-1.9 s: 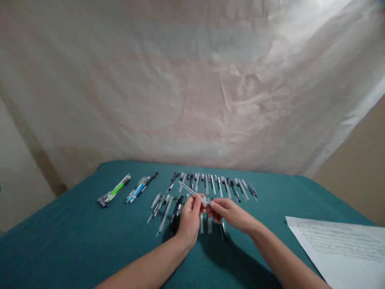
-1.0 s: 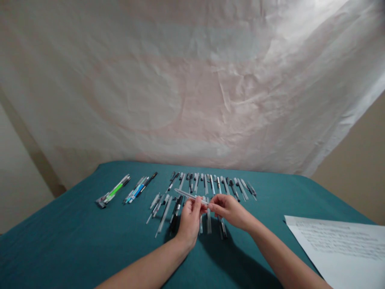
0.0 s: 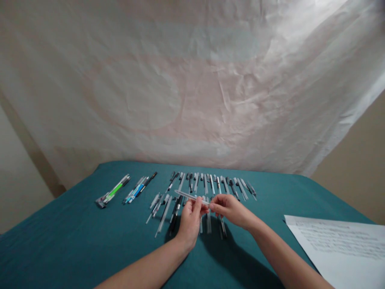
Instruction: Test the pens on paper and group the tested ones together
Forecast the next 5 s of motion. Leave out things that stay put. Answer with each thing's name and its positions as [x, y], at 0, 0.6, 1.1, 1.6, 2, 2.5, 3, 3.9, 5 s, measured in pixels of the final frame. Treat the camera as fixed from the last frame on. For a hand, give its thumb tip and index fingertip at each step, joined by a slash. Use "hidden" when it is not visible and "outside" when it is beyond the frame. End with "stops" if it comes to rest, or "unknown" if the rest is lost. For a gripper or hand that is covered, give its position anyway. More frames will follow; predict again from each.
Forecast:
left hand: [201, 198]/[204, 201] [201, 198]/[204, 201] [201, 198]/[204, 201] [201, 198]/[204, 201] [200, 198]/[204, 201] [199, 197]/[202, 201] [199, 197]/[202, 202] [200, 199]/[203, 202] [193, 198]/[197, 201]
right hand: [209, 206]/[211, 211] [210, 201]/[211, 213] [210, 205]/[210, 209] [211, 205]/[211, 204] [211, 203]/[210, 208] [219, 201]/[218, 202] [228, 209]/[224, 209] [228, 208]/[224, 206] [252, 211]/[254, 215]

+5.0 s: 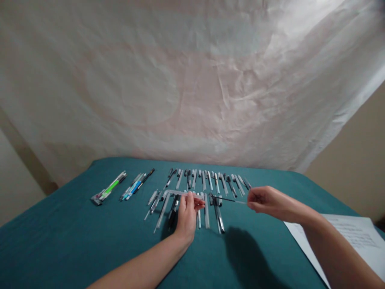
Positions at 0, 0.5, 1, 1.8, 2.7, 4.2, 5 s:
clear pen barrel: [184, 194] [188, 195] [196, 198] [234, 214] [234, 209] stops
thin ink refill: [232, 201] [236, 214] [227, 215] [227, 218] [227, 218] hidden hidden
black pen: [144, 181] [144, 181] [144, 181] [144, 181] [151, 173] [238, 222] [231, 222]
left hand: [192, 194]/[196, 197] [198, 196]/[202, 200] [203, 198]/[207, 206] [217, 210]/[218, 208] [149, 181]/[147, 179] [239, 214]/[243, 218] [232, 213]/[235, 221]
right hand: [250, 206]/[252, 209] [247, 227]/[250, 232] [233, 228]/[238, 237] [232, 196]/[228, 196] [230, 202]/[229, 203] [237, 200]/[234, 204] [232, 202]/[225, 208]

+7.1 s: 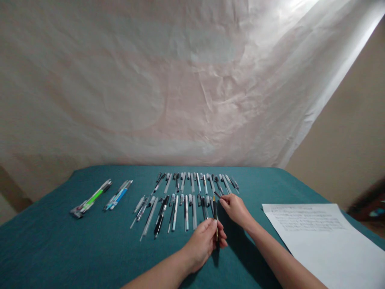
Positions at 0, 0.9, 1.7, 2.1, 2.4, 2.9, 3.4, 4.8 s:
right hand: [222, 199]/[222, 206] [220, 202]/[223, 207] [215, 197]/[217, 205] [216, 195]/[211, 201] [216, 197]/[214, 200] [217, 196]/[213, 199] [221, 191]/[216, 192] [221, 207]/[224, 212]

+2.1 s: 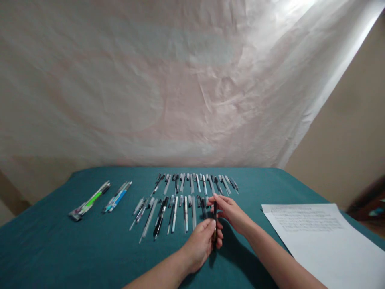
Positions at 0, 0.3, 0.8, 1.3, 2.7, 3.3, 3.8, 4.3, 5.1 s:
black ink refill: hidden hidden hidden hidden hidden hidden [238, 190] [227, 215] [225, 222]
left hand: [217, 220]/[221, 227] [217, 220]/[221, 228] [216, 220]/[221, 227] [218, 221]/[221, 228] [218, 220]/[221, 227] [217, 220]/[221, 228] [224, 227]/[227, 235] [215, 218]/[221, 224] [217, 217]/[223, 227]
right hand: [215, 196]/[210, 202] [215, 198]/[213, 201] [216, 197]/[212, 200] [220, 192]/[216, 193] [220, 208]/[223, 213] [215, 199]/[214, 205] [250, 177]/[246, 179] [222, 196]/[223, 202] [217, 200]/[216, 206]

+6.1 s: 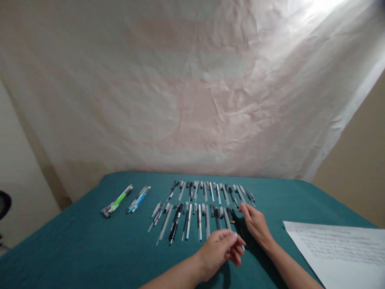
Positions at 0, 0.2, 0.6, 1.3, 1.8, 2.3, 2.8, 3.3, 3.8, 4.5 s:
blue grip pen: [141, 199] [141, 199] [142, 198] [142, 196] [195, 193] [232, 241] [234, 222] stops
left hand: [236, 232]/[244, 246] [217, 212]/[220, 216] [155, 192]/[153, 188] [146, 196]/[143, 194] [198, 187]/[197, 189] [236, 219]/[238, 226] [235, 223]/[234, 229] [232, 222]/[238, 230] stops
right hand: [242, 205]/[239, 213] [243, 206]/[240, 216] [246, 206]/[242, 215] [245, 206]/[241, 214] [249, 201]/[246, 205] [237, 205]/[240, 214] [241, 202]/[242, 210] [242, 202]/[238, 206] [242, 202]/[236, 206] [240, 203]/[242, 210]

